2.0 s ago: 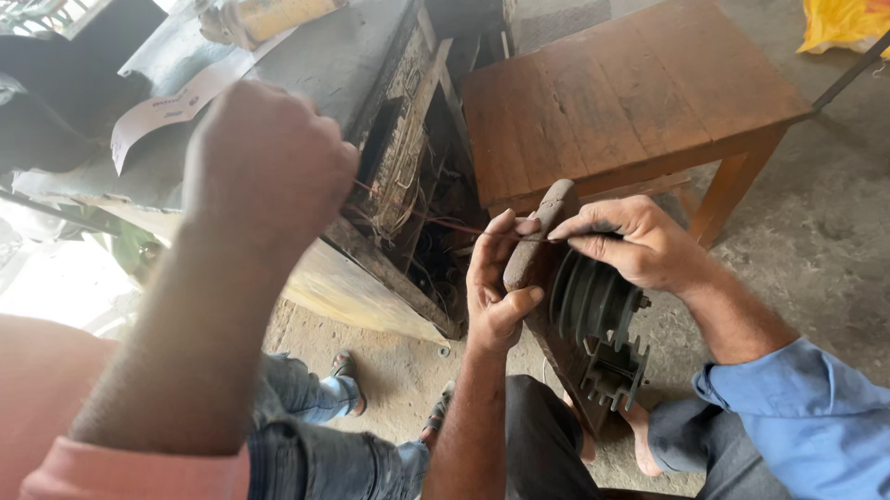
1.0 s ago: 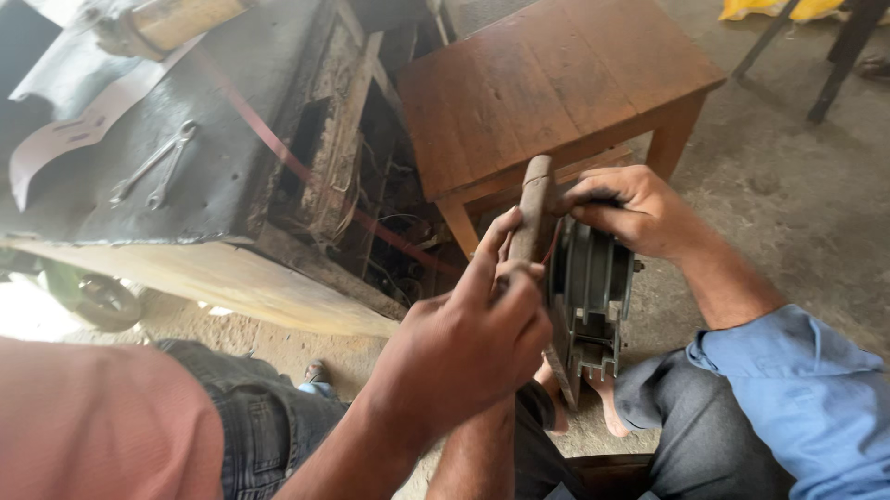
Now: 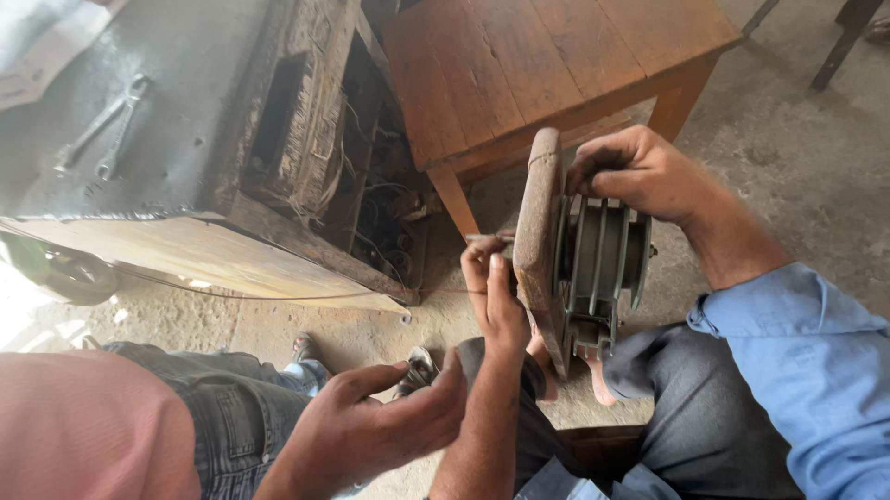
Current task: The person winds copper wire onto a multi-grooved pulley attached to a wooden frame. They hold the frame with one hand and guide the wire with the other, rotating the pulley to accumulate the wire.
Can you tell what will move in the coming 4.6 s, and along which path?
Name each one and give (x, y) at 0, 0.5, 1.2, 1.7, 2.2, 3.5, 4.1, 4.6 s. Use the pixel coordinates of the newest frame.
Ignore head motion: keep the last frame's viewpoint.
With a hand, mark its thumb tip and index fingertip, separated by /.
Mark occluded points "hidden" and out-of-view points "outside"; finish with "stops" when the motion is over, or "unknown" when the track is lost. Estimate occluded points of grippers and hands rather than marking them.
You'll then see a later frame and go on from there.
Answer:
wooden winding frame with grooved pulleys: (570, 257) (563, 260) (563, 256) (568, 252) (558, 250) (539, 266) (539, 260) (553, 265)
thin copper wire: (466, 290) (481, 255) (464, 270) (482, 272) (392, 210) (446, 91) (481, 45) (453, 136)
left hand: (496, 256)/(497, 240) (518, 235)/(535, 209) (496, 241)/(518, 245) (510, 244)/(527, 232) (486, 270)/(486, 256) (426, 217)/(408, 195) (503, 182)/(490, 193) (457, 163)/(449, 147)
right hand: (598, 187)/(574, 183) (593, 185)/(568, 183) (593, 172)/(575, 163) (594, 166)/(580, 166) (603, 162)/(591, 163) (574, 206)/(566, 207) (571, 192)/(553, 192) (576, 207)/(561, 203)

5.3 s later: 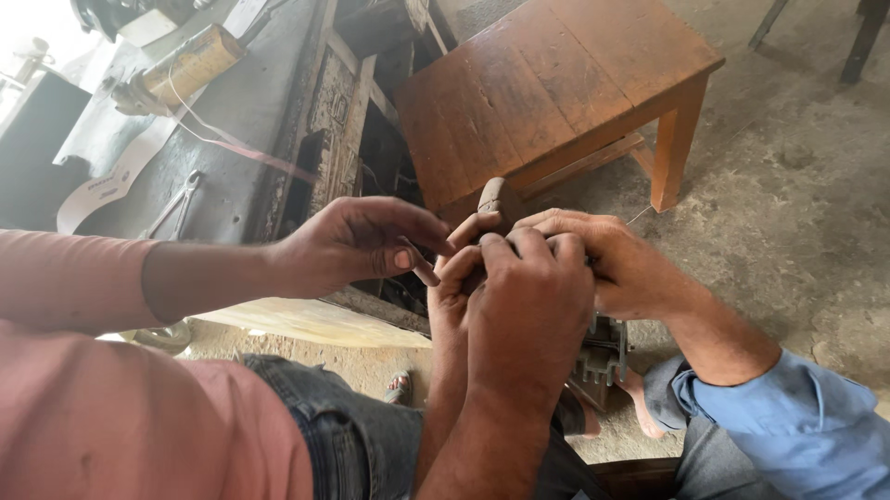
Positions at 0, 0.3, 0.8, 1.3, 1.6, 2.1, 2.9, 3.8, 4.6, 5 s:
wooden winding frame with grooved pulleys: (581, 326) (581, 328) (561, 310) (532, 297) (537, 279) (565, 286) (588, 269) (574, 285) (532, 310) (531, 295)
thin copper wire: (299, 174) (419, 229) (427, 261) (411, 302) (452, 297) (500, 337) (513, 331) (523, 291) (521, 356) (518, 302)
left hand: (441, 257)/(472, 234) (541, 278)/(531, 265) (528, 296)/(513, 288) (492, 310)/(485, 308) (462, 294)/(490, 282) (526, 333)/(558, 340) (540, 334)/(565, 339) (490, 280)/(502, 282) (521, 353)/(464, 295) (533, 346)/(495, 300)
right hand: (538, 269)/(518, 251) (516, 286)/(515, 245) (508, 262)/(495, 250) (508, 261)/(498, 259) (531, 231)/(521, 229) (566, 254)/(559, 242) (593, 254)/(583, 239) (583, 272)/(563, 253) (529, 295)/(537, 274) (530, 297)/(528, 279)

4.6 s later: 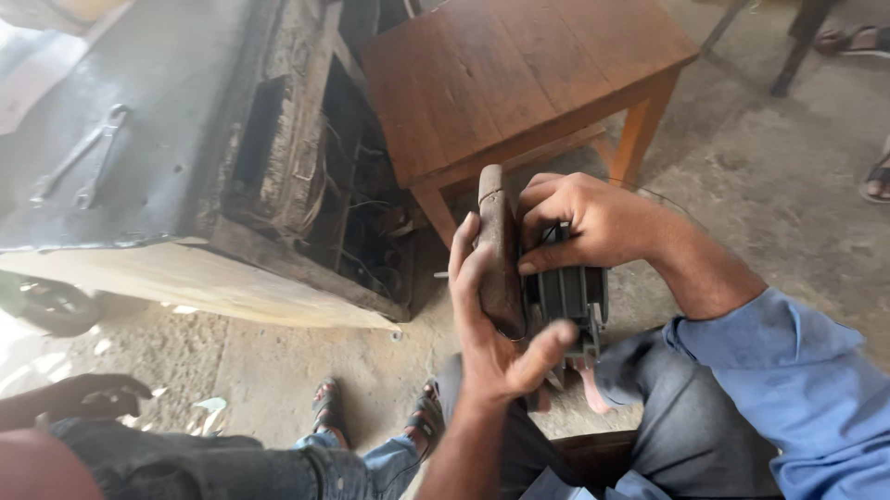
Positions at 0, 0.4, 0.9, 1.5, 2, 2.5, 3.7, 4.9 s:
wooden winding frame with grooved pulleys: (535, 285) (528, 269) (522, 260) (540, 258) (547, 263) (531, 258) (515, 236) (485, 206)
thin copper wire: (517, 333) (518, 276) (520, 259) (557, 262) (559, 281) (531, 250) (500, 232) (482, 228)
left hand: (525, 330)/(464, 267) (525, 323)/(483, 274) (518, 307)/(489, 264) (528, 316)/(492, 262) (531, 329)/(500, 268) (525, 320)/(489, 263) (508, 262)/(486, 230) (496, 270)/(448, 205)
right hand: (529, 268)/(537, 247) (533, 270)/(530, 252) (545, 238)/(536, 227) (643, 217)/(619, 195) (618, 269)/(613, 248) (543, 212)/(541, 207) (524, 225)/(520, 228) (545, 247)/(535, 244)

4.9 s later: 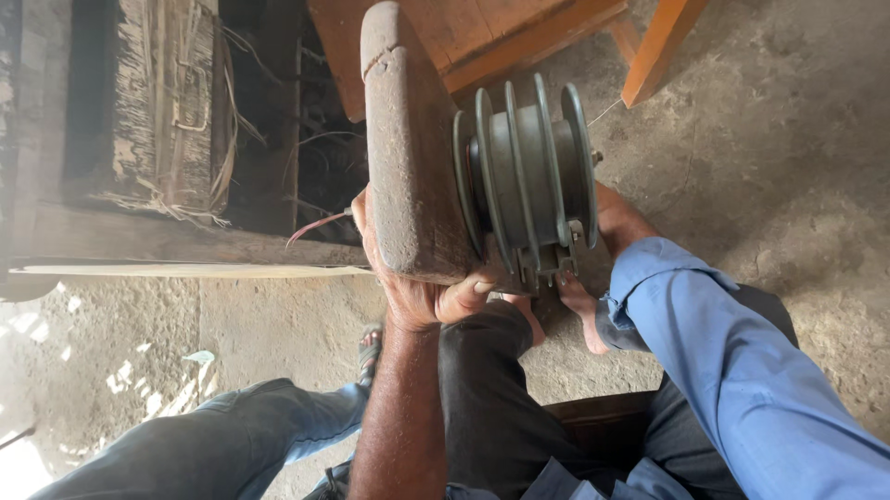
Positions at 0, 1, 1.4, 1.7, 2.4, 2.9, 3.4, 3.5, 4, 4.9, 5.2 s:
wooden winding frame with grooved pulleys: (473, 181) (466, 213) (477, 213) (492, 201) (457, 208) (467, 214) (489, 193) (485, 198) (453, 189) (482, 188) (478, 194)
thin copper wire: (473, 167) (512, 285) (483, 235) (482, 142) (455, 151) (478, 154) (488, 150) (485, 155) (453, 127) (469, 115) (480, 120)
left hand: (494, 282)/(414, 180) (459, 271)/(424, 156) (481, 289)/(420, 154) (483, 282)/(405, 146) (443, 293)/(390, 176) (456, 298)/(401, 165) (474, 284)/(424, 149) (475, 289)/(421, 156) (447, 265)/(382, 143) (470, 248)/(424, 135) (466, 270)/(403, 119)
right hand: (553, 189)/(540, 185) (528, 334)/(536, 328) (518, 272)/(566, 283) (470, 57)/(516, 23) (513, 153)/(506, 146) (527, 168)/(515, 166) (541, 183)/(531, 180) (540, 189)/(530, 186) (542, 244)/(539, 247) (532, 310)/(540, 310) (533, 321)/(543, 319)

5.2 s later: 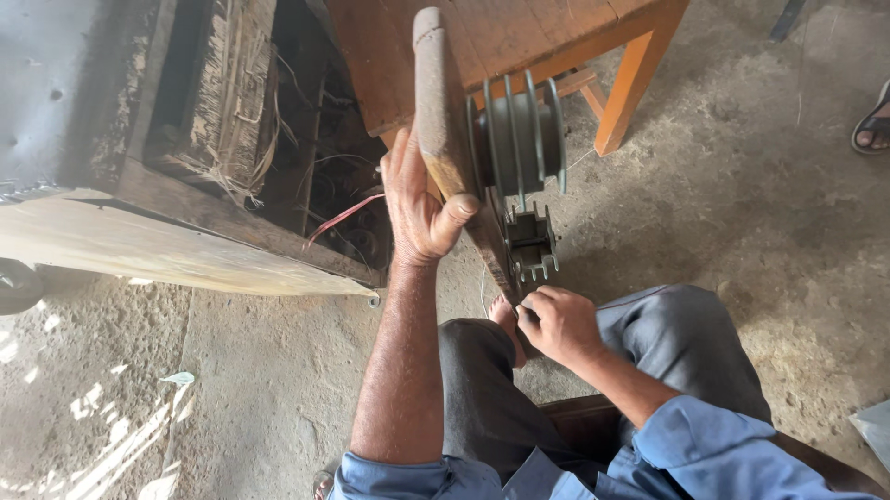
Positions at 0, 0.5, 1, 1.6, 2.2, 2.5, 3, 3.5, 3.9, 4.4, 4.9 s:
wooden winding frame with grooved pulleys: (484, 160) (515, 169) (507, 167) (491, 194) (518, 178) (513, 180) (506, 181) (524, 183) (534, 162) (498, 137) (478, 127)
thin copper wire: (480, 139) (514, 148) (505, 137) (484, 154) (513, 146) (510, 139) (497, 144) (517, 147) (523, 136) (467, 166) (455, 182)
left hand: (475, 204)/(431, 111) (511, 221)/(457, 104) (499, 208)/(448, 105) (491, 331)/(389, 154) (493, 356)/(417, 199) (504, 375)/(439, 233) (520, 286)/(463, 177) (519, 122)/(461, 53) (515, 89)/(526, 9) (461, 88)/(480, 14) (442, 81)/(460, 27)
right hand: (520, 309)/(529, 308) (540, 250)/(562, 248) (517, 137)/(547, 111) (489, 159)/(515, 130) (524, 141)/(555, 114) (519, 141)/(550, 114) (507, 146)/(536, 115) (521, 149)/(546, 120) (522, 107)/(549, 84) (511, 133)/(513, 137) (527, 229)/(522, 225)

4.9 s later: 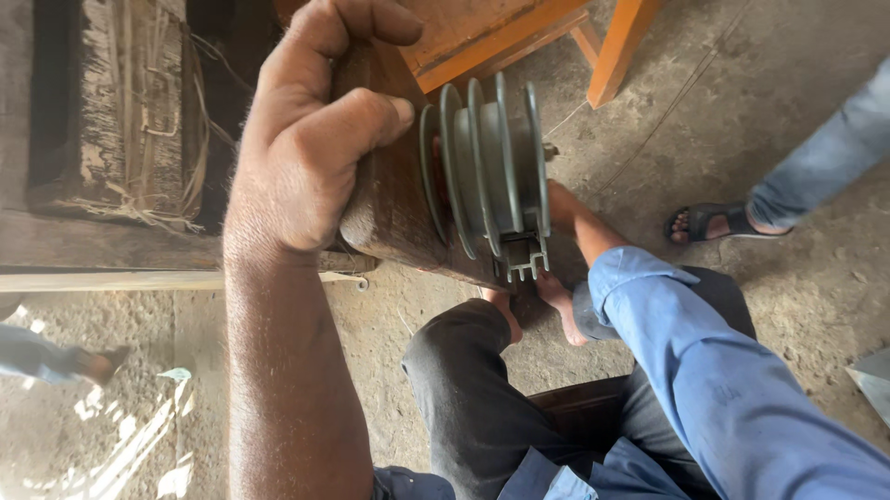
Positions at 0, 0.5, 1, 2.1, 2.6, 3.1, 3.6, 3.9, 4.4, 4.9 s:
wooden winding frame with grooved pulleys: (445, 174) (498, 168) (500, 160) (496, 170) (446, 175) (485, 90) (499, 172) (505, 185) (526, 125) (526, 90)
thin copper wire: (437, 160) (466, 106) (473, 101) (485, 127) (455, 162) (481, 111) (486, 172) (485, 163) (477, 116) (501, 109)
left hand: (387, 116)/(405, 32) (434, 29)/(423, 42) outside (450, 24)/outside (396, 75)/(407, 3) outside (475, 35)/outside (488, 58)/outside outside outside
right hand: (520, 208)/(514, 202) (542, 239)/(544, 234) (535, 266)/(536, 272) (499, 33)/(522, 27) (479, 145)/(472, 149) (502, 85)/(499, 87) (512, 133)/(501, 139) (539, 138)/(529, 139) (547, 104)/(538, 104) (553, 66)/(537, 59)

